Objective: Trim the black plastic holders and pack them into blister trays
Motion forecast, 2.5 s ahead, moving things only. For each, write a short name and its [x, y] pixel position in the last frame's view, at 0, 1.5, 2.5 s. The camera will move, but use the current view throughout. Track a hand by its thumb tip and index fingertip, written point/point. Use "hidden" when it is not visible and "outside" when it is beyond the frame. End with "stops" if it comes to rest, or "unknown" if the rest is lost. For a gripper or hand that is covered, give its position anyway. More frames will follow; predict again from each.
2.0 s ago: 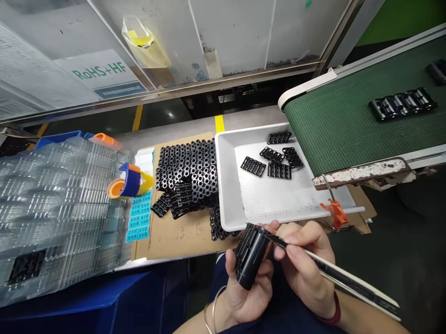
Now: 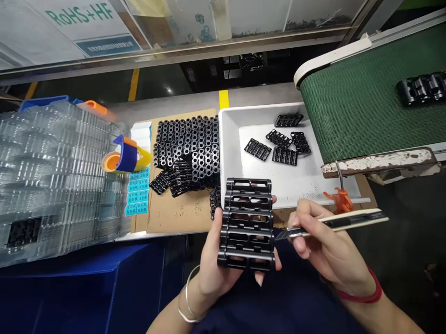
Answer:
cream utility knife: [333, 224] [318, 226] [313, 283]
black plastic holder: [247, 225] [257, 236] hidden
left hand: [223, 203]/[278, 203] [238, 207]/[289, 252] unknown
right hand: [298, 212]/[301, 232] [282, 221]/[290, 244] [273, 254]/[270, 262]

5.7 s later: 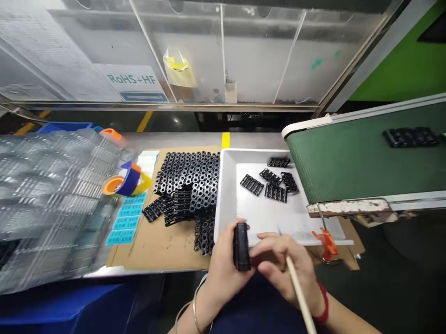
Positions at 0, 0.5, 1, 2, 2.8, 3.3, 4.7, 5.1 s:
cream utility knife: [298, 289] [306, 284] [311, 262] [310, 266] [314, 261] [302, 247] [308, 283] [272, 249]
black plastic holder: [242, 246] [253, 276] [238, 283] [243, 300] [244, 300] [245, 271] [232, 280] [199, 274]
left hand: [255, 251]/[245, 223] [255, 278]/[262, 249] [234, 242]/[248, 258] [243, 247]/[257, 275] [247, 248]/[264, 281] [265, 288]/[248, 233] [248, 283]/[239, 250] [214, 265]/[198, 245]
right hand: [259, 253]/[271, 258] [259, 251]/[278, 252] [279, 250]/[272, 250] [277, 260]/[284, 271] [279, 265]/[286, 278] [273, 252]/[278, 257] [250, 279]/[261, 285] [250, 245]/[255, 252]

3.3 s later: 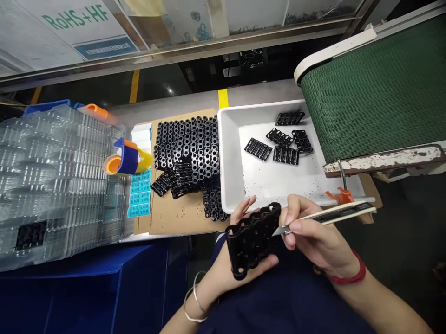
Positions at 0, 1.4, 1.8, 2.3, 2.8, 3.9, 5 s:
cream utility knife: [328, 216] [334, 259] [284, 219] [299, 195] [262, 166] [327, 260] [362, 233]
black plastic holder: [253, 239] [238, 251] [204, 244] [202, 204] hidden hidden hidden
black plastic holder: [258, 149] [258, 149] [258, 149] [258, 149] [258, 149] [237, 243] [253, 244]
left hand: [276, 255]/[254, 201] [257, 252]/[244, 221] [220, 234]/[199, 216] [201, 200]/[202, 201] [186, 220]/[187, 217] unknown
right hand: [287, 224]/[293, 228] [259, 252]/[272, 258] [257, 215]/[263, 222] [272, 179]/[270, 180] [253, 153]/[257, 152] [273, 224]/[295, 222] [317, 210]/[312, 213]

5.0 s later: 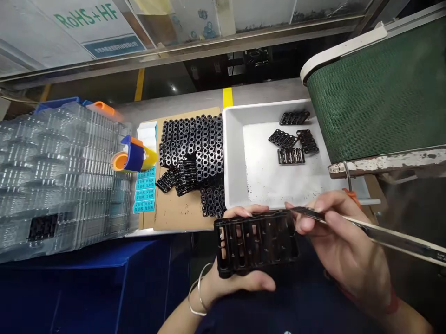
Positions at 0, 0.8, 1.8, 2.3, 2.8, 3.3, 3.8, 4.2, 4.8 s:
cream utility knife: [369, 233] [390, 236] [342, 214] [306, 216] [301, 217] [302, 216] [322, 224] [309, 282] [317, 281]
black plastic holder: [256, 242] [260, 253] [239, 230] [254, 239] [257, 242] [259, 244] [241, 231] [234, 233] [235, 234]
left hand: [275, 295]/[249, 218] [288, 290]/[259, 237] [204, 200]/[256, 185] [223, 199]/[277, 197] [228, 199]/[279, 202] [231, 199]/[288, 206] [208, 202]/[247, 186] [198, 221]/[243, 190] [201, 225]/[259, 204]
right hand: [324, 209]/[319, 212] [333, 215]/[332, 222] [308, 204]/[297, 217] [277, 218]/[284, 235] [275, 220]/[281, 238] [275, 220]/[282, 239] [300, 215]/[288, 226] [284, 267]/[269, 261] [285, 260]/[274, 261]

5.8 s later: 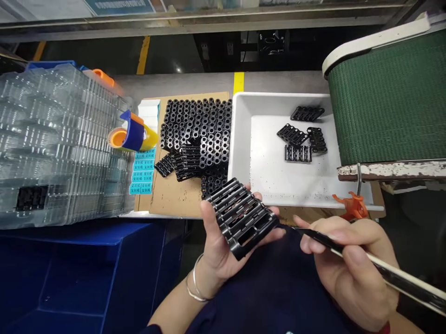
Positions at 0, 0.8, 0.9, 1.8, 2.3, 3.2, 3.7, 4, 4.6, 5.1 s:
cream utility knife: [369, 265] [395, 286] [397, 289] [420, 286] [419, 288] [420, 295] [412, 298] [401, 286] [362, 221] outside
black plastic holder: [240, 217] [268, 233] [268, 234] [274, 238] [275, 236] [277, 261] [275, 265] [274, 263] [183, 209] hidden
left hand: [206, 201]/[249, 188] [250, 221]/[277, 197] [251, 222]/[280, 201] [258, 225]/[287, 207] [257, 223]/[282, 219] [288, 253]/[290, 219] [289, 258]/[293, 223] [287, 259]/[290, 223] [190, 206]/[188, 204] unknown
right hand: [346, 248]/[338, 245] [342, 250]/[342, 243] [343, 248]/[341, 242] [353, 240]/[346, 243] [360, 245]/[356, 246] [350, 257]/[343, 256] [341, 263]/[334, 264] [335, 255]/[326, 256] [330, 199]/[325, 208] [425, 177]/[395, 164]

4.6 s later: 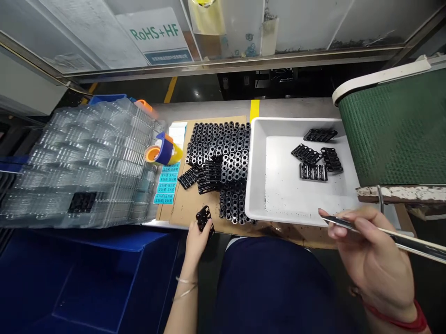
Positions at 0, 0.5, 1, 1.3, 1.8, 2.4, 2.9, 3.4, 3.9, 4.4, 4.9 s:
cream utility knife: [387, 238] outside outside outside [404, 288] outside outside outside [438, 285] outside outside
black plastic holder: outside outside outside outside [323, 282] [312, 286] [321, 293] [317, 290] [315, 280] [285, 250] [300, 262]
right hand: [353, 216]/[349, 224] [445, 200]/[415, 187] outside outside [331, 243]/[362, 244] [440, 245]/[368, 250] [366, 266]/[369, 271] [365, 275]/[370, 286] [379, 270]/[375, 282] [366, 255]/[377, 258] [372, 260]/[376, 263]

